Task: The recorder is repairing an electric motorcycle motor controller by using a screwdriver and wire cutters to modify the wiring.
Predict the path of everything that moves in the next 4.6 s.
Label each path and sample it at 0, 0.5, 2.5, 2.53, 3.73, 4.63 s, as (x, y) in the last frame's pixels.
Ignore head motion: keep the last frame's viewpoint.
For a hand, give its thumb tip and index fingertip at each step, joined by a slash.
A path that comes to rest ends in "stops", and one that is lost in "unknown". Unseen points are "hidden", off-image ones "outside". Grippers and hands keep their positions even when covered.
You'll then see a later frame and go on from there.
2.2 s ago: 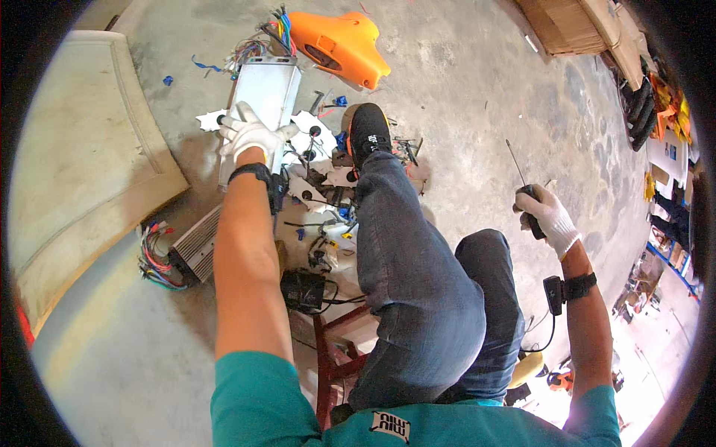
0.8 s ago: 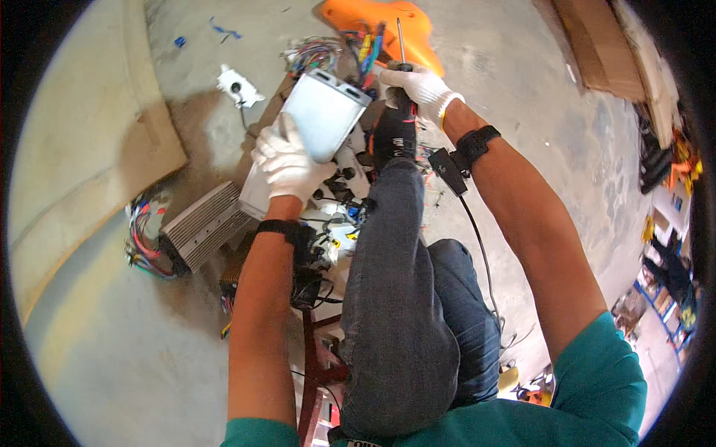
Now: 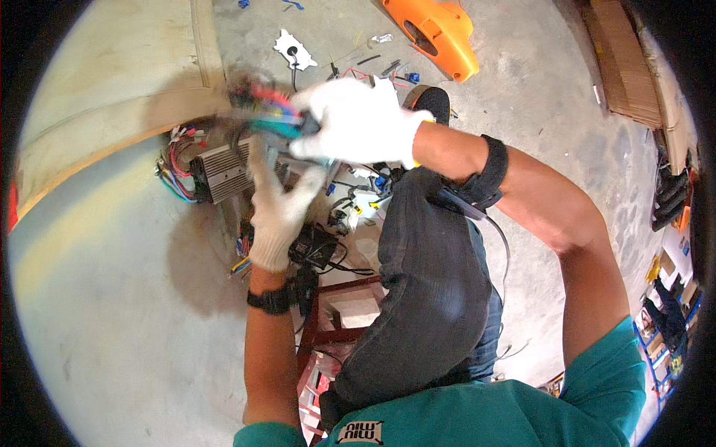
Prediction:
large silver finned motor controller with colored wires: (289, 151) (253, 188) (264, 164) (264, 164) (268, 175) (271, 178)
black-handled screwdriver: (293, 123) (260, 218) (564, 156) (565, 156) (564, 164) (551, 159)
left hand: (320, 172)/(259, 138) (253, 206)/(252, 197) (252, 187)/(240, 181) (253, 188)/(241, 183) (267, 212)/(257, 197) (273, 209)/(261, 196)
right hand: (300, 152)/(297, 120) (299, 228)/(291, 208) (546, 165)/(540, 143) (546, 166)/(540, 144) (546, 171)/(541, 154) (534, 172)/(530, 154)

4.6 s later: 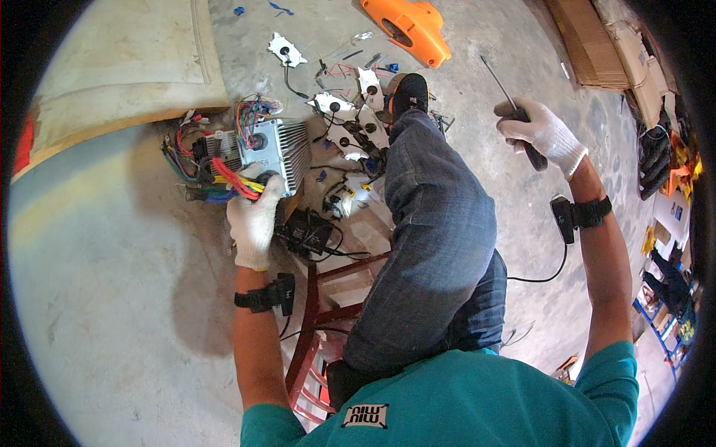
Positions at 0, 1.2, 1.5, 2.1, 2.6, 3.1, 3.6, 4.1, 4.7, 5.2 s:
black-handled screwdriver: (519, 116) (516, 119) (516, 121) (512, 121) (516, 123) (537, 135) (566, 256) (543, 312) (515, 318) hidden
left hand: (274, 180)/(263, 170) (268, 184)/(255, 177) (262, 179)/(251, 178) (249, 171)/(237, 165) (251, 178)/(209, 177) (238, 180)/(210, 170) (217, 173)/(197, 163) (221, 166)/(213, 150) (250, 180)/(245, 179) (336, 191)/(331, 185)
right hand: (505, 127)/(501, 116) (501, 129)/(499, 119) (503, 130)/(499, 121) (498, 129)/(495, 120) (501, 130)/(499, 123) (522, 138)/(521, 134) (559, 249)/(556, 249) (537, 305)/(535, 303) (513, 310)/(509, 306) (508, 319)/(504, 316)

